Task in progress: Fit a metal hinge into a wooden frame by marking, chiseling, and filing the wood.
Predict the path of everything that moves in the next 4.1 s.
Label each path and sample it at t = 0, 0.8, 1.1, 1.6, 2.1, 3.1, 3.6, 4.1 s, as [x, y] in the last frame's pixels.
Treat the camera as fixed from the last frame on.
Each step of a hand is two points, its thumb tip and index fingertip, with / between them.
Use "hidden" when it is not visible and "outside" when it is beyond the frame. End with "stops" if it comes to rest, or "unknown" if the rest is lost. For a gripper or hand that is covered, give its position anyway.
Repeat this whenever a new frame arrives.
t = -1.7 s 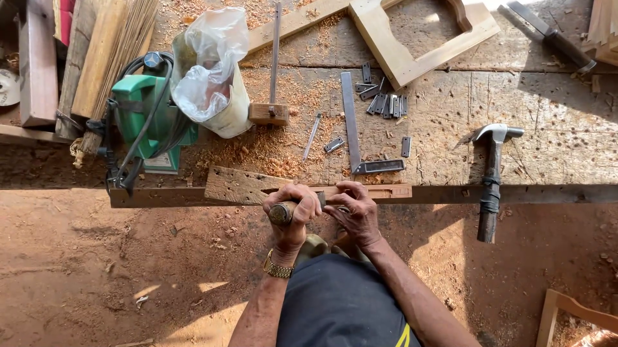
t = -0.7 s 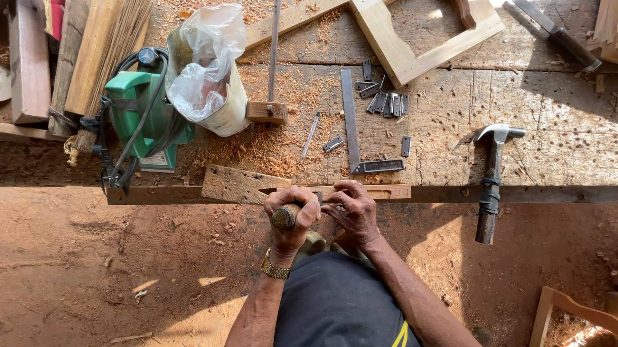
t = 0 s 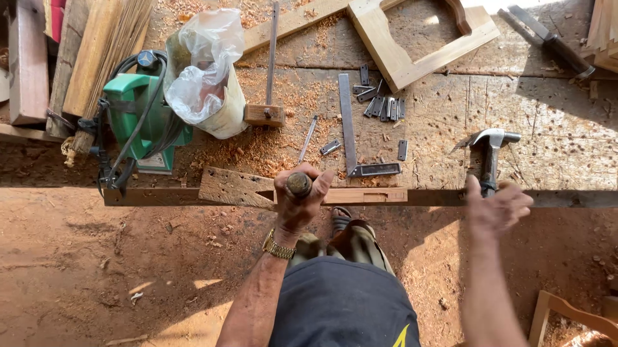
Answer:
claw hammer: [490, 173] [445, 239] [405, 288] [407, 293] [417, 296] [455, 206] [476, 176] [476, 176]
wooden-handled chisel: [299, 186] [313, 192] hidden hidden hidden [304, 192] [303, 223] [371, 315]
left hand: [332, 174]/[324, 189] [344, 179]/[335, 189] [347, 203]/[336, 198] [343, 199]/[337, 194] [326, 187]/[329, 190] [337, 178]/[328, 191] [348, 254]/[346, 259] [305, 226]/[298, 245]
right hand: [463, 179]/[505, 180] [409, 244]/[423, 230] [380, 252]/[383, 229] [389, 249]/[394, 243] [390, 248]/[387, 236] [418, 217]/[430, 207] [416, 203]/[389, 212] [371, 315]/[364, 305]

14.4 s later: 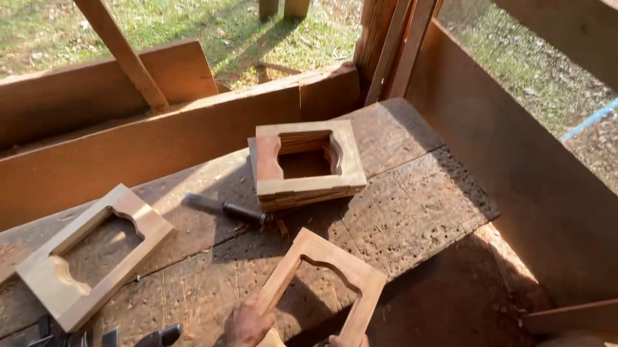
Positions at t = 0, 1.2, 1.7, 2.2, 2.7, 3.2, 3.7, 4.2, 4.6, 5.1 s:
wooden frame with scalloped opening: [317, 294] [327, 242] stops
wooden frame with scalloped opening: [309, 156] [302, 162] [299, 144] outside outside outside outside outside outside outside
right hand: [334, 338]/[343, 326] [315, 198]/[307, 186] [312, 142]/[299, 138] unknown

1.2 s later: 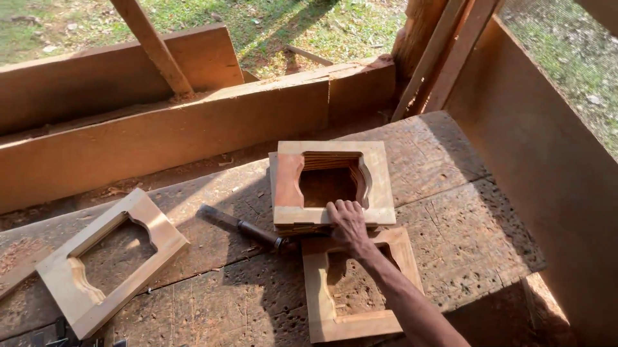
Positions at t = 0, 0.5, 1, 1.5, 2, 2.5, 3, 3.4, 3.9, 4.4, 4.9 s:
wooden frame with scalloped opening: [333, 181] [330, 175] outside outside outside outside outside outside outside outside outside
right hand: [340, 223]/[334, 209] [345, 179]/[330, 170] unknown

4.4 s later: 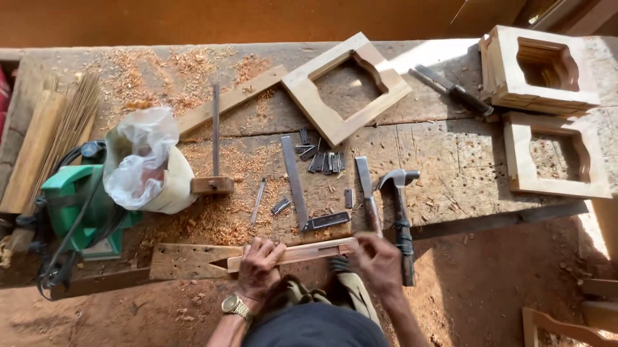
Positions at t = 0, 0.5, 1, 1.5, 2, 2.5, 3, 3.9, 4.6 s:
wooden frame with scalloped opening: [295, 254] [309, 251] stops
small metal hinge: [280, 206] [280, 206] [279, 232] [279, 264] [274, 266] [272, 266] [275, 263] [269, 263] [276, 258]
left hand: [276, 252]/[284, 243] [287, 212]/[283, 206] [291, 195]/[290, 202] [267, 267]/[264, 270] [263, 271]/[256, 274] [260, 271]/[255, 273] [261, 274]/[257, 269] [253, 267]/[252, 270] [259, 263]/[256, 263]
right hand: [349, 246]/[351, 238] [333, 252]/[335, 235] [372, 269]/[375, 260] [279, 293]/[280, 278] [274, 273]/[268, 273] [272, 269]/[273, 271] [271, 275]/[273, 255] [266, 269]/[262, 270] [273, 270]/[270, 255]

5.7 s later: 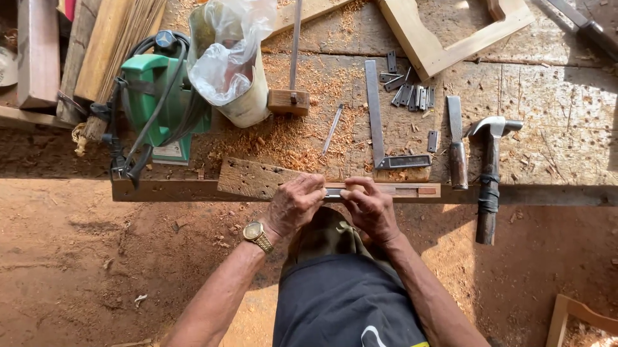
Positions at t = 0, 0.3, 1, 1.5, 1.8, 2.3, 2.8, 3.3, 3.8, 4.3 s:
clear ballpoint pen: [332, 129] [332, 129] [332, 129] [332, 129] [332, 129] [332, 129] [334, 125] [389, 222] [376, 222] [374, 221]
left hand: [323, 196]/[323, 194] [324, 198]/[323, 192] [322, 191]/[322, 192] [327, 195]/[331, 196] [326, 196]/[326, 199] [327, 196]/[327, 203] [328, 193]/[327, 200] [330, 195]/[342, 195] [338, 196]/[344, 196] [338, 196]/[345, 196]
right hand: [342, 195]/[342, 199] [334, 199]/[343, 198] [334, 196]/[336, 195] [333, 196]/[341, 203] [338, 200]/[339, 200] [337, 202]/[342, 198] [326, 133]/[340, 149] [370, 209]/[374, 206] [357, 209]/[362, 210] [355, 208]/[361, 210]

